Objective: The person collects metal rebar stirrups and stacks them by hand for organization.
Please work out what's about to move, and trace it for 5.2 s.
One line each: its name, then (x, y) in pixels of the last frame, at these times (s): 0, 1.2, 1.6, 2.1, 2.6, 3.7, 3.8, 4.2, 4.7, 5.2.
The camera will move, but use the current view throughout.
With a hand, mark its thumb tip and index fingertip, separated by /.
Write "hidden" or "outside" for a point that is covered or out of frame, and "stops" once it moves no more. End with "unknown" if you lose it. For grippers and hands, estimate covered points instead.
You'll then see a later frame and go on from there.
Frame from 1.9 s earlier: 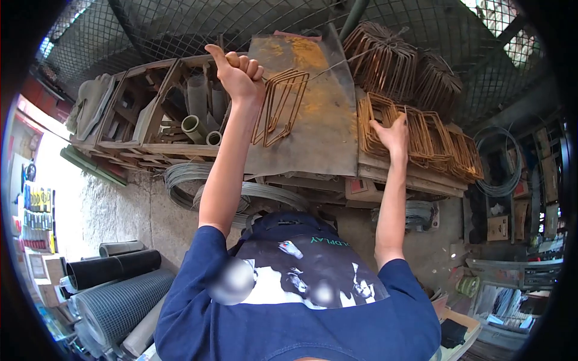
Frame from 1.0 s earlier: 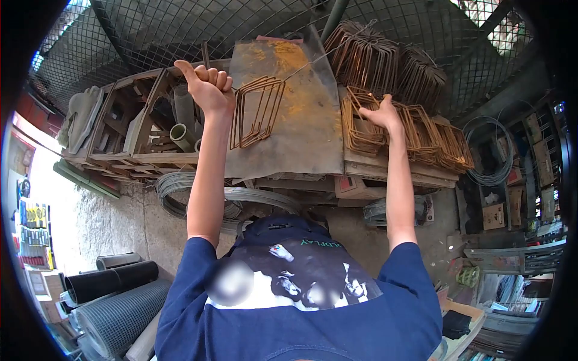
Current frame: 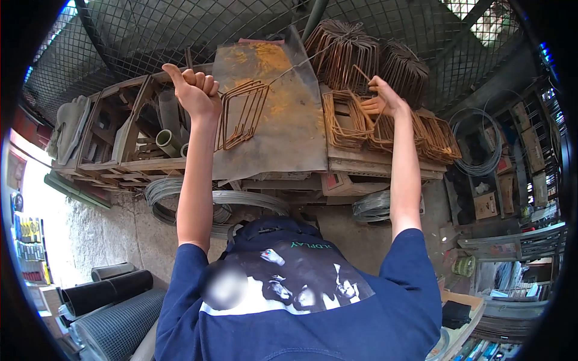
bunch of rusty rebar stirrups on a wire: hidden (243, 117) (233, 119) (235, 112) (241, 105) (244, 107) (243, 106) (250, 113) (245, 105) (245, 106)
rusty rectangular rebar stirrup: (368, 97) (358, 116) (357, 116) (384, 66) (319, 65) hidden hidden hidden hidden hidden
right hand: (369, 81)/(371, 88) (347, 118)/(373, 96) (342, 115)/(374, 98) (395, 100)/(400, 90) (330, 115)/(346, 86) (275, 73)/(276, 63) (278, 65)/(270, 64) (282, 37)/(271, 44) (284, 50)/(274, 56) (282, 60)/(274, 64)

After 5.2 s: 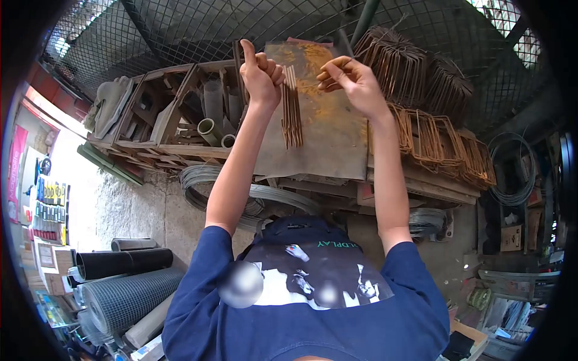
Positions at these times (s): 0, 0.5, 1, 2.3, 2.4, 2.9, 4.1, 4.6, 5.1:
bunch of rusty rebar stirrups on a wire: (292, 106) (290, 116) (293, 112) (285, 115) (287, 114) (286, 116) (291, 117) stops
rusty rectangular rebar stirrup: hidden hidden hidden (413, 94) (426, 79) (413, 62) (301, 117) hidden hidden
left hand: (240, 42)/(254, 74) (234, 42)/(250, 72) (234, 47)/(252, 76) (228, 51)/(245, 81) (231, 51)/(248, 81) (232, 51)/(249, 80) (224, 52)/(244, 80) (231, 49)/(249, 79) (225, 53)/(244, 81)
right hand: (332, 65)/(324, 68) (323, 89)/(320, 86) (376, 131)/(404, 122) (417, 93)/(422, 94) (436, 88)/(428, 83) (421, 78)/(423, 63) (358, 116)/(379, 104) (371, 127)/(402, 117) (386, 114)/(414, 110)

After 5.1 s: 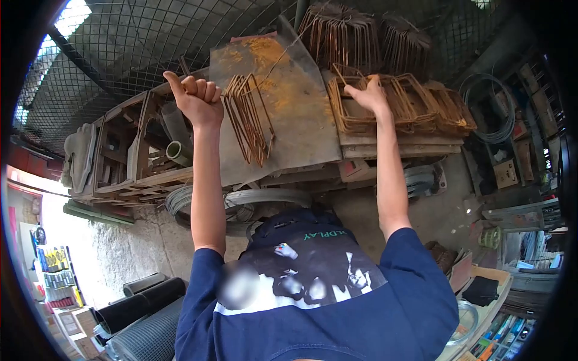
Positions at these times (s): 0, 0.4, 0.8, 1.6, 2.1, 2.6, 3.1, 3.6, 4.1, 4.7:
rusty rectangular rebar stirrup: (352, 83) (380, 26) (322, 34) hidden hidden hidden hidden hidden hidden hidden
rusty rectangular rebar stirrup: hidden hidden hidden hidden hidden hidden (348, 98) (374, 35) (354, 30) (277, 107)
right hand: (345, 87)/(373, 76) (390, 59)/(391, 36) (354, 79)/(348, 42) (289, 146)/(296, 103) (336, 110)/(363, 88) (332, 105)/(362, 83) (334, 99)/(361, 72) (378, 44)/(394, 29) (359, 36)/(370, 23) (283, 129)/(296, 85)

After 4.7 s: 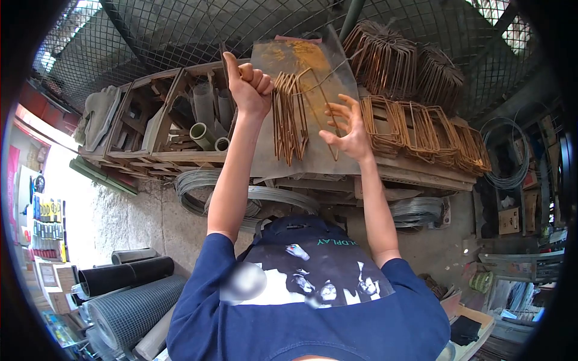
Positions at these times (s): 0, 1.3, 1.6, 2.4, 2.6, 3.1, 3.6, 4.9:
bunch of rusty rebar stirrups on a wire: (289, 117) (295, 117) (296, 116) (297, 116) (295, 115) (300, 116) (306, 118) (307, 116)
rusty rectangular rebar stirrup: hidden (381, 120) (378, 110) (384, 62) (358, 89) hidden hidden hidden
right hand: (322, 134)/(340, 96) (369, 119)/(399, 101) (367, 116)/(395, 99) (396, 103)/(408, 71) (360, 131)/(374, 93) (320, 157)/(339, 116) (370, 125)/(398, 110) (370, 123)/(395, 105)

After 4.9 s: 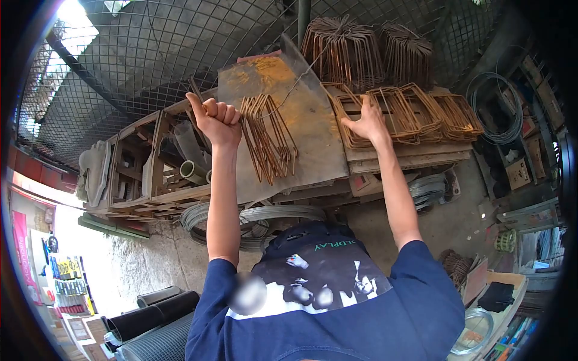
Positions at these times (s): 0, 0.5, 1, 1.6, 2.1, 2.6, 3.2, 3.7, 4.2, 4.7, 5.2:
rusty rectangular rebar stirrup: (345, 106) (344, 112) (355, 80) (355, 104) (347, 107) (381, 58) (363, 77) (310, 121) (310, 120) (321, 85) (352, 67)
right hand: (342, 122)/(364, 96) (347, 132)/(357, 116) (377, 79)/(375, 79) (357, 109)/(372, 97) (344, 128)/(357, 98) (388, 80)/(394, 64) (388, 86)/(370, 83) (312, 131)/(325, 106) (305, 132)/(323, 107) (328, 94)/(338, 88) (366, 91)/(374, 64)

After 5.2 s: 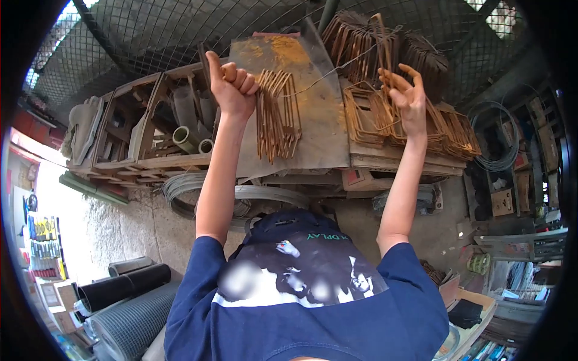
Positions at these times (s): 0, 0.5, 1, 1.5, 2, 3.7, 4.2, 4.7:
rusty rectangular rebar stirrup: (384, 63) (306, 116) hidden hidden hidden hidden hidden hidden
rusty rectangular rebar stirrup: hidden hidden hidden (369, 106) (355, 112) (380, 53) (325, 98) (303, 118)
right hand: (393, 89)/(401, 67) (311, 145)/(327, 108) (320, 129)/(339, 103) (367, 122)/(380, 93) (356, 98)/(354, 89) (387, 101)/(401, 73) (317, 141)/(342, 105) (295, 143)/(321, 105)

